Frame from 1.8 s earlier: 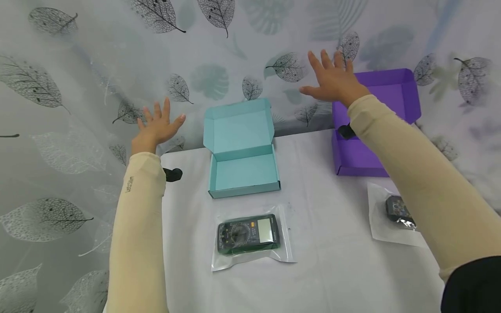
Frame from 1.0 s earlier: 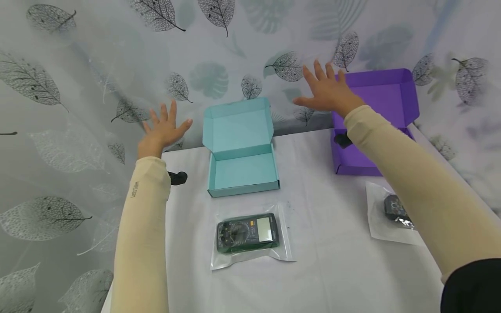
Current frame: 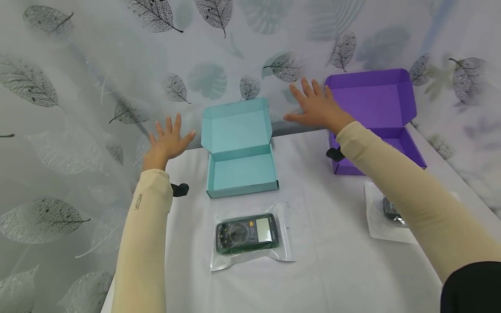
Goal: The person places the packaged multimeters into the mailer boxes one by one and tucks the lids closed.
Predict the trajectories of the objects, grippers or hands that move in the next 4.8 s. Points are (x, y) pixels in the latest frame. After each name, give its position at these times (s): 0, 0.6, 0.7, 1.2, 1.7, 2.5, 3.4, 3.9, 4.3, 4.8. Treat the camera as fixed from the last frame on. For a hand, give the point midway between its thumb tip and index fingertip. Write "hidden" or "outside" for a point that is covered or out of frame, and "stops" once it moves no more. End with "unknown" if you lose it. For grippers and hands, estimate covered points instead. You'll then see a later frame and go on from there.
left hand: (188, 123) (194, 131) (195, 132) (198, 141) (206, 154) (214, 164) (213, 171) stops
right hand: (289, 99) (277, 123) (274, 128) (257, 157) unknown

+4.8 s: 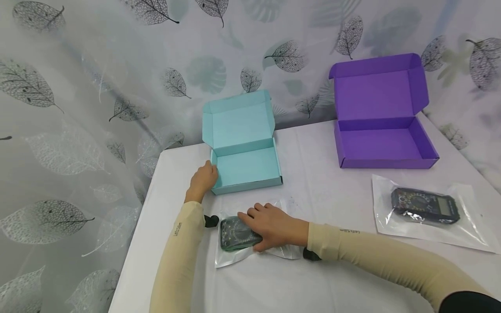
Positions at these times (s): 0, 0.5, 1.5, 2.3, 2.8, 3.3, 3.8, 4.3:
green multimeter in plastic bag: (252, 231) (252, 233) (252, 227) (251, 223) (250, 220) (250, 216) (250, 212) (249, 208)
right hand: (248, 232) (250, 233) (250, 227) (247, 223) (247, 222) (246, 217) (247, 213) (245, 209)

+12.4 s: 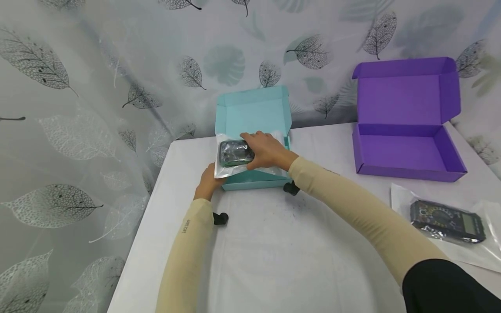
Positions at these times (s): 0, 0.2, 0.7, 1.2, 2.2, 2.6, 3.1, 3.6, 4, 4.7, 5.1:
green multimeter in plastic bag: (250, 153) (252, 154) (253, 156) (254, 156) (258, 157) (258, 161) stops
right hand: (245, 152) (248, 153) (248, 155) (251, 155) (255, 156) (254, 158) (252, 160) (252, 163) (256, 147) (291, 113) (293, 114)

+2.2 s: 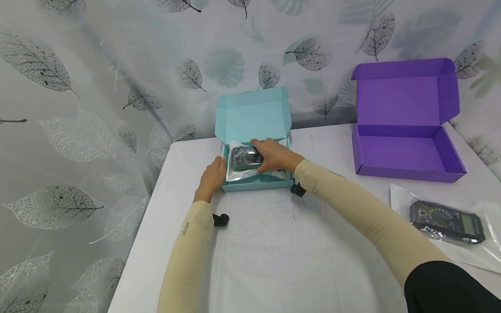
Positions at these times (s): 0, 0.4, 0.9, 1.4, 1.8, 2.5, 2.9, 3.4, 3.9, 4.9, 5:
right hand: (255, 157) (253, 159) (252, 161) (252, 163) (255, 148) (291, 114) (292, 115) (292, 115) stops

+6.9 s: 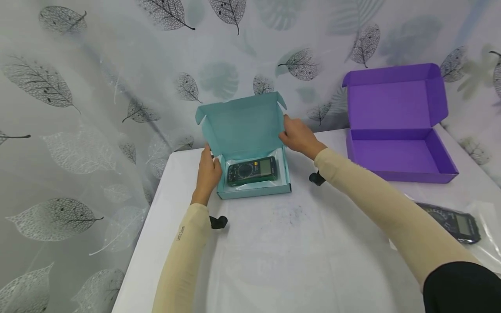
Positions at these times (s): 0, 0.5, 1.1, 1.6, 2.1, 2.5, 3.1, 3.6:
left hand: (215, 150) (215, 152) (217, 155) (218, 158) (218, 158) stops
right hand: (285, 129) (285, 132) (284, 131) (284, 133) (284, 134) (282, 137) (281, 139) (282, 145)

